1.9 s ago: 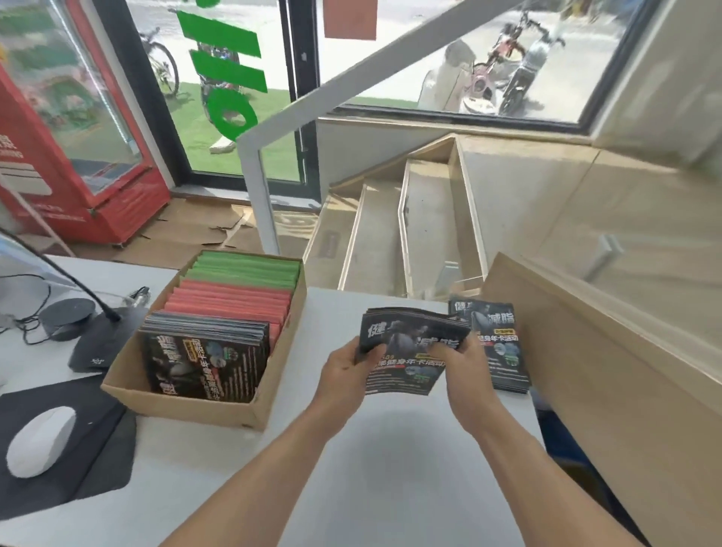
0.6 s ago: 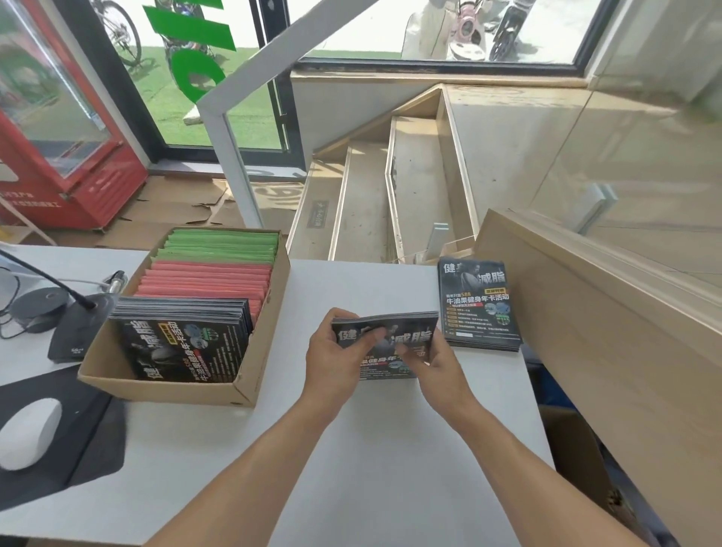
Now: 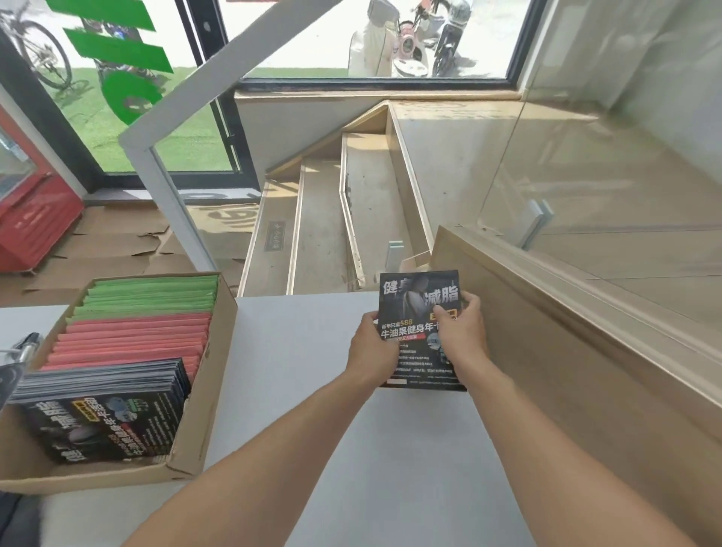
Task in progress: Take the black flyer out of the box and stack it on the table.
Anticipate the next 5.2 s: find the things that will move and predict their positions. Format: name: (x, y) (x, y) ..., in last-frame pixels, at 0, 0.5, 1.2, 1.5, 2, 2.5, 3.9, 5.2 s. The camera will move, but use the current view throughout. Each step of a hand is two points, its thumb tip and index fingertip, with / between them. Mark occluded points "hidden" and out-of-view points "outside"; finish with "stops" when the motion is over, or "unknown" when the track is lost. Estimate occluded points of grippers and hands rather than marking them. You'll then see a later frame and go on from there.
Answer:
bundle of black flyers: (421, 325) (430, 322) stops
left hand: (399, 338)/(385, 314) (419, 327)/(404, 311) (418, 363)/(405, 306) (413, 362)/(406, 309) (426, 375)/(400, 310) (386, 378)/(365, 327) (418, 381)/(394, 336) (80, 439)/(34, 401)
right hand: (443, 304)/(456, 295) (453, 312)/(458, 293) (420, 295)/(429, 280) (418, 297)/(426, 281) (433, 323)/(429, 298) (430, 331)/(428, 313) (425, 363)/(427, 321) (128, 421)/(115, 401)

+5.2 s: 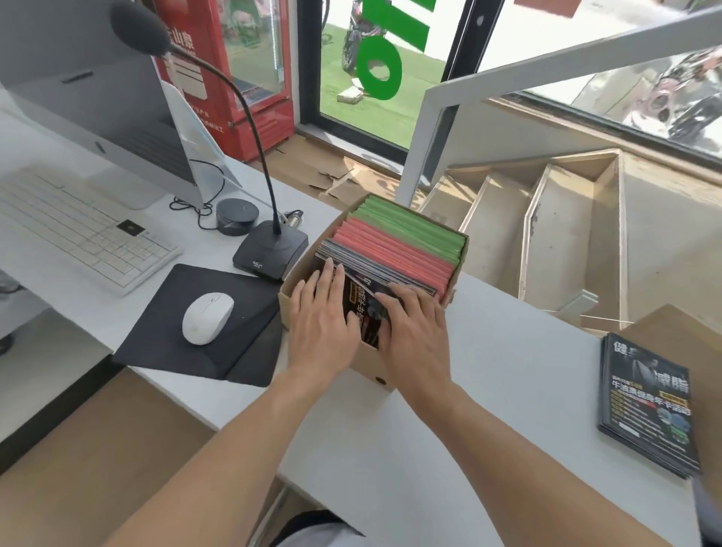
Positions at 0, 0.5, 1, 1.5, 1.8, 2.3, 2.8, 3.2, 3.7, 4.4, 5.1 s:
bundle of black flyers: hidden hidden hidden hidden (354, 303) (513, 329) (593, 415) (585, 407) (577, 398) (582, 394) (572, 406)
single black flyer: hidden hidden hidden hidden hidden hidden hidden hidden (503, 367) (560, 310) (487, 372)
left hand: (348, 307)/(334, 262) (349, 310)/(335, 267) (347, 313)/(334, 269) (342, 317)/(333, 273) (350, 315)/(330, 267) (501, 303)/(493, 291) (575, 408)/(570, 390) (509, 382)/(543, 378) (485, 363)/(513, 356) (533, 279)/(555, 273) (538, 351)/(542, 352)
right hand: (387, 316)/(383, 295) (379, 314)/(388, 274) (388, 318)/(388, 286) (386, 325)/(383, 294) (387, 315)/(375, 293) (548, 362)/(558, 349) (613, 428)/(623, 413) (615, 410)/(624, 400) (613, 399)/(612, 388) (615, 396)/(616, 383) (598, 408)/(612, 373)

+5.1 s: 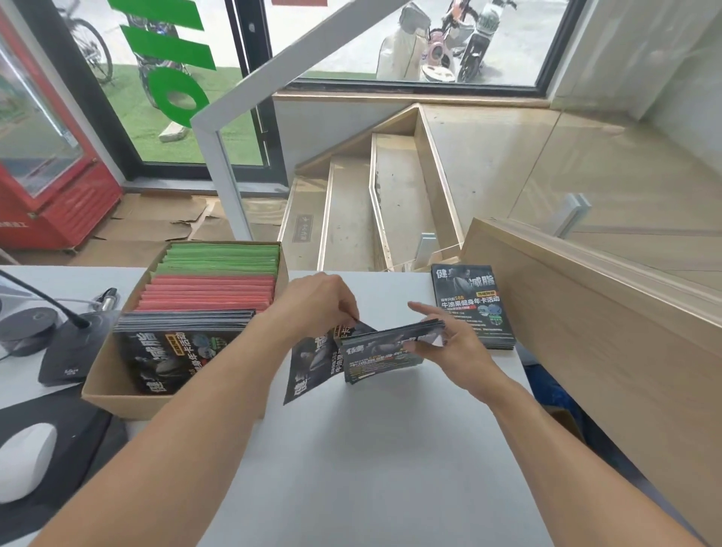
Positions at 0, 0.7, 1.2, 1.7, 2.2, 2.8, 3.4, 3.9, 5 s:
bundle of black flyers: (389, 351) (395, 346) (393, 348) (387, 342) (393, 344) (394, 347) (403, 331) (469, 288) (471, 304)
single black flyer: (318, 360) (344, 316) (383, 288) hidden hidden hidden hidden hidden hidden
left hand: (351, 320)/(355, 319) (342, 312)/(346, 295) (359, 266)/(362, 262) (365, 291)/(370, 294) (364, 292)/(372, 303) (381, 304)/(372, 296) (389, 290)/(376, 290) (457, 285)/(445, 259) (457, 337)/(441, 283)
right hand: (406, 342)/(406, 309) (410, 329)/(406, 316) (409, 328)/(403, 319) (401, 314)/(433, 276) (428, 292)/(422, 293) (417, 298)/(423, 297) (435, 325)/(437, 306) (499, 271)/(501, 248) (456, 278)/(461, 263)

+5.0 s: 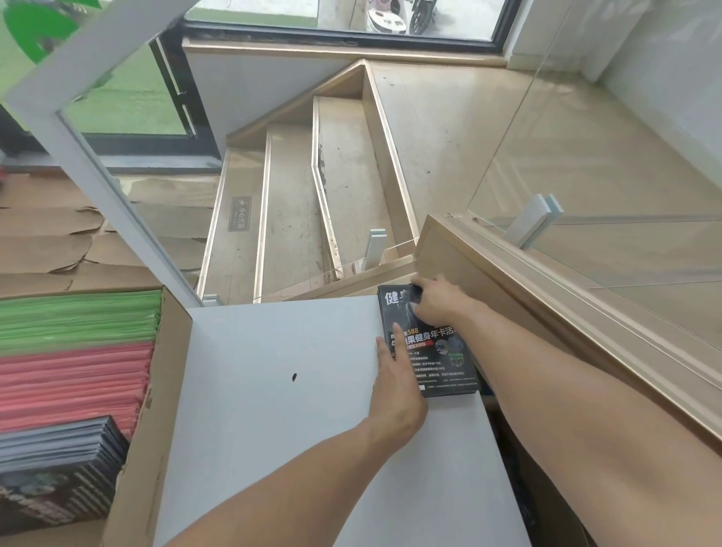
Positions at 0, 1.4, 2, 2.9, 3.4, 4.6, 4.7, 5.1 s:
bundle of black flyers: hidden hidden hidden hidden outside (165, 444) (205, 439) (234, 469)
black flyer with colorful back: hidden hidden hidden hidden hidden outside outside (155, 514)
left hand: (411, 389)/(389, 320) (442, 422)/(442, 386) (440, 412)/(437, 384) outside outside (87, 445)/(98, 418) (138, 435)/(145, 406) (146, 492)/(100, 450)
right hand: (408, 304)/(414, 280) (442, 375)/(451, 349) (438, 366)/(442, 348) (7, 518)/outside (17, 518)/outside (231, 434)/(221, 411) (264, 435)/(257, 416) (291, 445)/(287, 434)

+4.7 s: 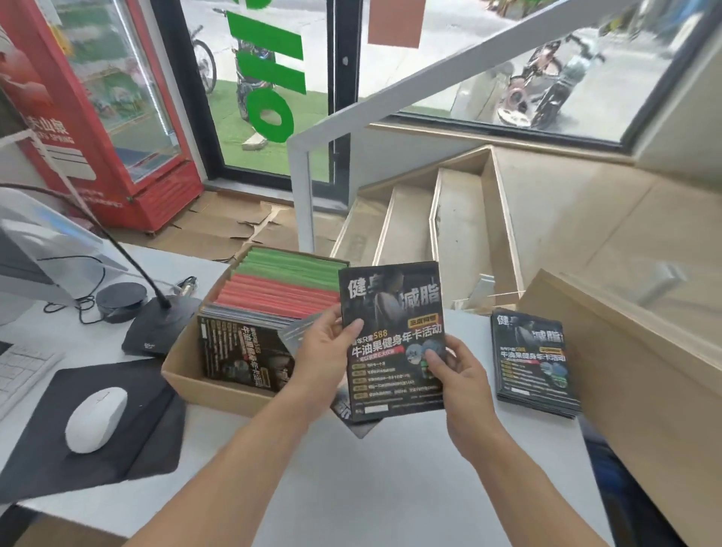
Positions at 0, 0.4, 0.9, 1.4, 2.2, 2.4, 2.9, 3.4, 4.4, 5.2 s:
bundle of black flyers: (393, 341) (393, 376) (394, 412) (412, 420) (491, 345) (490, 335) (513, 301) (427, 360) (441, 389) (439, 384)
black flyer with colorful back: (338, 395) (342, 385) (346, 404) (375, 399) (421, 390) (415, 382) (407, 356) (401, 385) hidden hidden
left hand: (360, 322)/(364, 309) (353, 360)/(339, 324) (375, 429)/(367, 414) (386, 415)/(370, 400) (426, 442)/(417, 395) (433, 416)/(440, 391) (400, 342)/(405, 352) (401, 341)/(402, 336) (389, 371)/(399, 372) (445, 380)/(423, 360)
right hand: (427, 352)/(426, 338) (424, 386)/(423, 376) (429, 408)/(428, 401) (437, 413)/(439, 411) (525, 356)/(532, 355) (522, 349)/(527, 345) (538, 322)/(547, 318) (456, 372)/(457, 370) (479, 387)/(481, 385) (448, 392)/(459, 366)

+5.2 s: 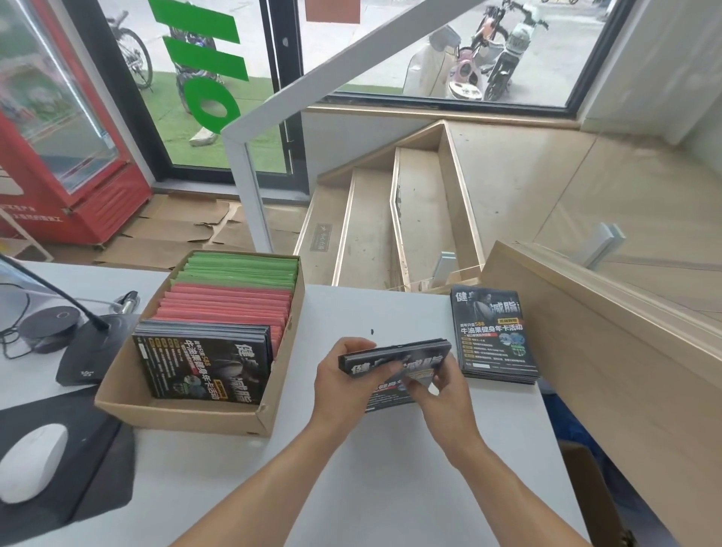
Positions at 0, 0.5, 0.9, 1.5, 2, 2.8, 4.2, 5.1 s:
bundle of black flyers: (394, 373) (393, 375) (396, 376) (398, 370) (413, 321) (423, 328) (408, 331) (408, 331)
left hand: (399, 368)/(376, 351) (403, 364)/(380, 345) (403, 354)/(385, 355) (387, 305)/(381, 317) (389, 310)/(383, 301) (418, 318)/(402, 313) (196, 358)/(189, 319) (186, 349)/(132, 310)
right hand: (405, 379)/(412, 352) (427, 335)/(427, 334) (421, 337)/(421, 338) (425, 349)/(422, 341) (450, 303)/(453, 291) (445, 293)/(457, 281) (223, 364)/(216, 326) (236, 349)/(219, 333)

